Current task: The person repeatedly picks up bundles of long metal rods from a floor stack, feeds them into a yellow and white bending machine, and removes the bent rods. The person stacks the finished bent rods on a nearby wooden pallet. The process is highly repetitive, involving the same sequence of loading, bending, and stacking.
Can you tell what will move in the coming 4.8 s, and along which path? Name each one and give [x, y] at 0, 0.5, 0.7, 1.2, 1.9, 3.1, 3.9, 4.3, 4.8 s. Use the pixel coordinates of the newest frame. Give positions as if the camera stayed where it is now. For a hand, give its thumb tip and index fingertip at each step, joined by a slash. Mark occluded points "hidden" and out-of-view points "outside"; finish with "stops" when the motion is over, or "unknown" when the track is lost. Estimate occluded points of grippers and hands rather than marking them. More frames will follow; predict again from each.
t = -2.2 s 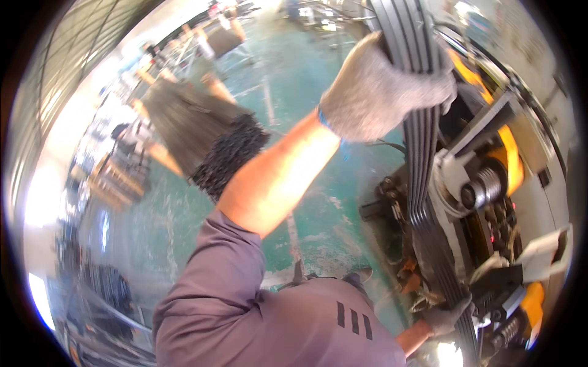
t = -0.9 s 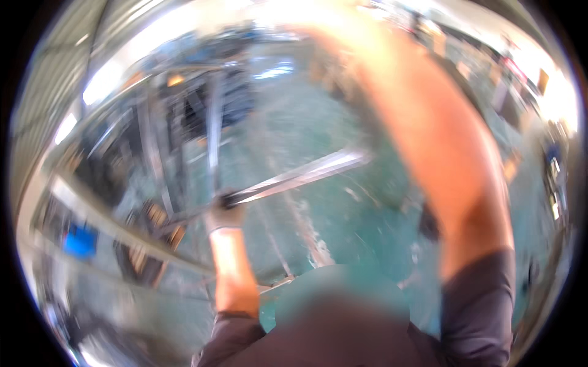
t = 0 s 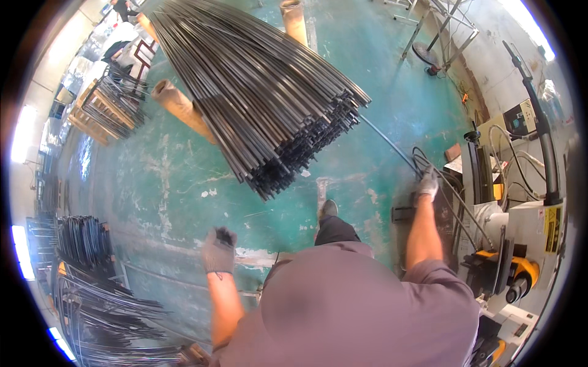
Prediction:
bundle of dark metal rods: hidden hidden hidden hidden hidden [288, 130] [412, 222] [467, 246] [489, 258]
left hand: [210, 229]/[216, 229] [221, 174]/[222, 172] [229, 165]/[230, 163] [231, 149]/[233, 147] [238, 156]/[240, 155] [274, 96]/[282, 100] [422, 135]/[419, 137] [488, 122]/[490, 119] [496, 160]/[499, 163]
right hand: [430, 166]/[427, 167] [292, 99]/[309, 87] [272, 106]/[293, 91] [287, 102]/[294, 99] [287, 105]/[297, 99] [399, 293]/[405, 292] [418, 309]/[419, 302] [439, 319]/[440, 317] [478, 309]/[478, 305]

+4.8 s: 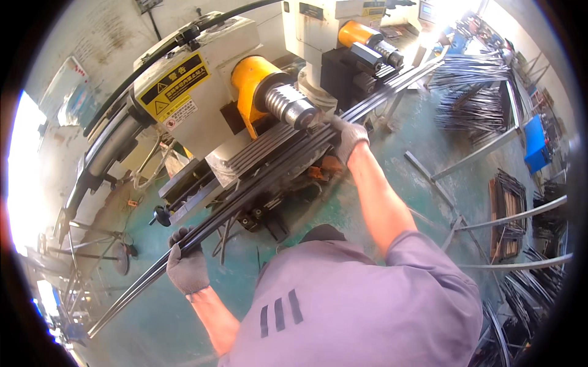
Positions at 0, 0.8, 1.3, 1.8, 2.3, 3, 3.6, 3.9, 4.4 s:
bundle of dark metal rods: [276, 172] [305, 117] [304, 119] [285, 140] [265, 155] [242, 185] [215, 201] [248, 188] [307, 158]
left hand: [174, 247]/[172, 238] [172, 225]/[171, 214] [166, 224]/[168, 216] [187, 205]/[194, 197] [152, 266]/[152, 250] [108, 302]/[112, 300] [115, 289]/[116, 286] [115, 293]/[117, 288] [128, 295]/[132, 287]
right hand: [333, 116]/[328, 119] [327, 98]/[325, 99] [346, 88]/[342, 90] [347, 87]/[344, 89] [372, 94]/[367, 94] [380, 191]/[379, 193] [337, 182]/[339, 186] [345, 194]/[347, 199] [345, 193]/[347, 200]

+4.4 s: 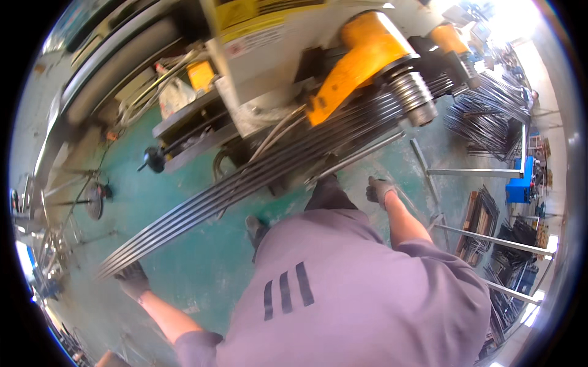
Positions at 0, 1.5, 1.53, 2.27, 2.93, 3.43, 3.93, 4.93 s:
bundle of dark metal rods: [340, 128] [380, 99] [384, 96] [412, 105] [420, 101] [413, 98] stops
left hand: [116, 272]/[119, 259] [284, 168]/[278, 161] [283, 165]/[276, 158] [188, 157]/[201, 131] outside [459, 16]/[444, 0] [463, 15]/outside [451, 2]/outside
right hand: [370, 177]/[368, 182] [418, 108]/[413, 102] [423, 103]/[416, 96] [429, 73]/[419, 68] [428, 74]/[419, 68] [426, 73]/[416, 66] [425, 73]/[417, 68] [413, 71]/[404, 70]

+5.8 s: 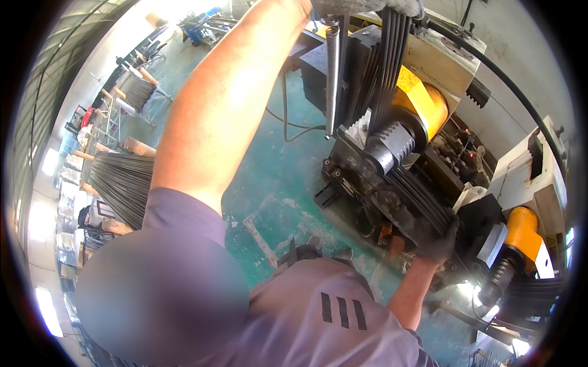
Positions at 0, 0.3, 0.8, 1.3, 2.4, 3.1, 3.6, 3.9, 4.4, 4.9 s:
bundle of dark metal rods: [418, 200] [420, 199] [380, 239] [293, 295] outside hidden hidden hidden hidden hidden
left hand: [417, 17]/[412, 25] [412, 9]/[405, 20] outside [158, 272]/[164, 273] outside [171, 293]/[174, 292] [152, 246]/[155, 245] [152, 239]/[155, 237] [156, 218]/[159, 217] [143, 191]/[148, 190]
right hand: [456, 224]/[449, 211] [456, 222]/[452, 212] [450, 259]/[444, 247] [385, 191]/[379, 196] outside [166, 189]/[172, 168] [169, 190]/[175, 181] [155, 185]/[161, 187] [155, 187]/[161, 193] [232, 255]/[245, 249]

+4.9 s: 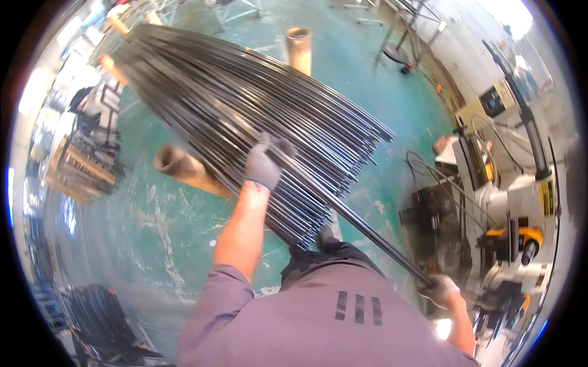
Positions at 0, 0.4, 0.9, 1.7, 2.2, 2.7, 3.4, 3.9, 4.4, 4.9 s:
bundle of dark metal rods: [271, 151] [344, 220] [436, 251] [501, 251] [504, 266] [504, 267] [500, 250] [499, 230] [481, 211] [471, 228]
left hand: [263, 134]/[276, 139] [316, 167]/[317, 171] [436, 176]/[436, 167] [490, 150]/[489, 158] [486, 139]/[487, 146] [499, 175]/[499, 180] [501, 182]/[499, 187] [481, 126]/[483, 133] [432, 47]/[435, 55] [430, 54]/[428, 54]
right hand: [420, 292]/[427, 286] [419, 292]/[423, 296] [446, 298]/[444, 292] [502, 284]/[499, 281] [501, 293]/[499, 291] [505, 277]/[501, 277] [501, 288]/[498, 288] [496, 305]/[491, 300] [435, 299]/[427, 297] [444, 292]/[441, 288]

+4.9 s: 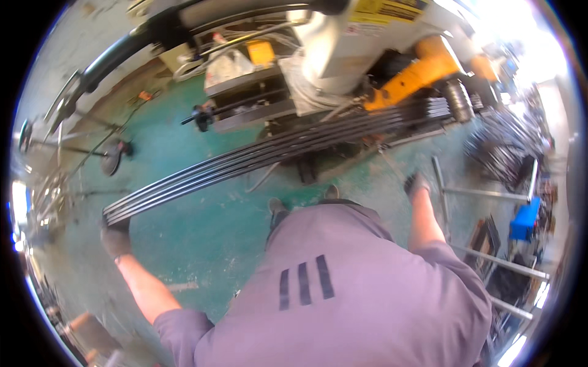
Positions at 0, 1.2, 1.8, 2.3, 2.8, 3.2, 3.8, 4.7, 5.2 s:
bundle of dark metal rods: [354, 127] [397, 129] [412, 98] [446, 101] [457, 103] [476, 107] [480, 109] [486, 108] [485, 108]
left hand: [113, 216]/[113, 208] [339, 171]/[329, 163] [313, 161]/[304, 160] [321, 126]/[301, 125] [273, 18]/[253, 16] [503, 5]/outside [513, 27]/[510, 11] [532, 53]/[524, 32] unknown
right hand: [418, 170]/[412, 174] [417, 169]/[417, 174] [442, 141]/[437, 142] [462, 89]/[459, 88] [461, 87]/[458, 87] [460, 87]/[456, 85] [461, 87]/[458, 85] [461, 90]/[460, 88] [464, 90]/[462, 89]

